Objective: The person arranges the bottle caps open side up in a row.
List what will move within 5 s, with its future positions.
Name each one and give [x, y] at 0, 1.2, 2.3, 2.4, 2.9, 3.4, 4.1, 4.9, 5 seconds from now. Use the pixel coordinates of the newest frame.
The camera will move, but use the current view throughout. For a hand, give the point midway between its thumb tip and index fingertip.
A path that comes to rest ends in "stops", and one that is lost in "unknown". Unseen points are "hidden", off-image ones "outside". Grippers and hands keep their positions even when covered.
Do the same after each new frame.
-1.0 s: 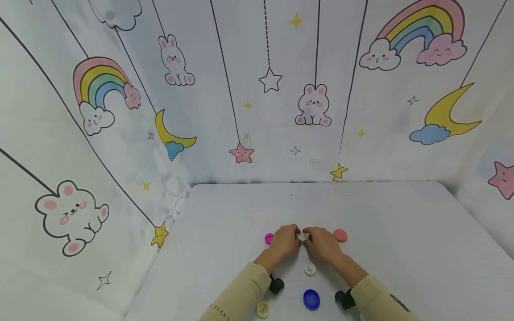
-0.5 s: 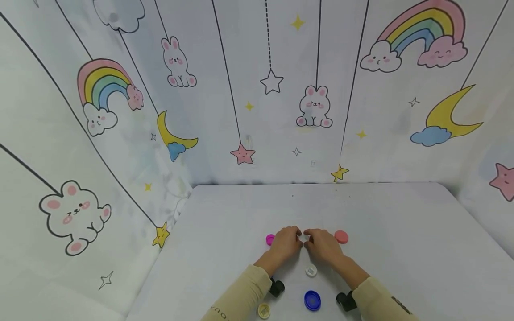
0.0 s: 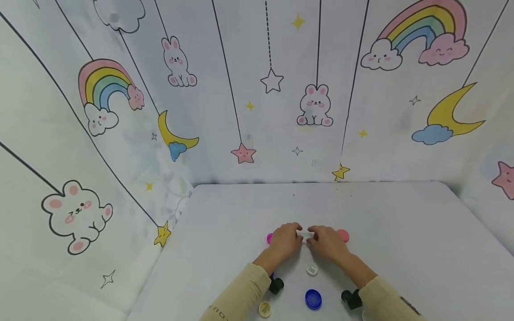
coral pink bottle cap: [343, 235] [343, 235] [343, 236] [343, 236] [343, 236] [344, 236] [347, 231] [349, 226] [349, 226]
left hand: [303, 234] [329, 237] [337, 242] [338, 242] [341, 240] [345, 243] [346, 234] [348, 229] [348, 229]
right hand: [311, 237] [352, 237] [347, 239] [347, 238] [348, 240] [349, 239] [352, 234] [354, 229] [355, 227]

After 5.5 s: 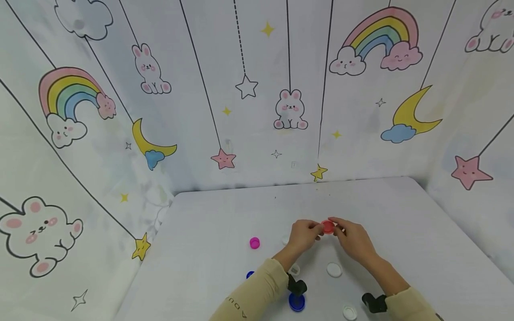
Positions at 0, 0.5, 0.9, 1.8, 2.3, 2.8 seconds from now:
right hand: [334, 225] [329, 229] [329, 229] [332, 232] [330, 240] unknown

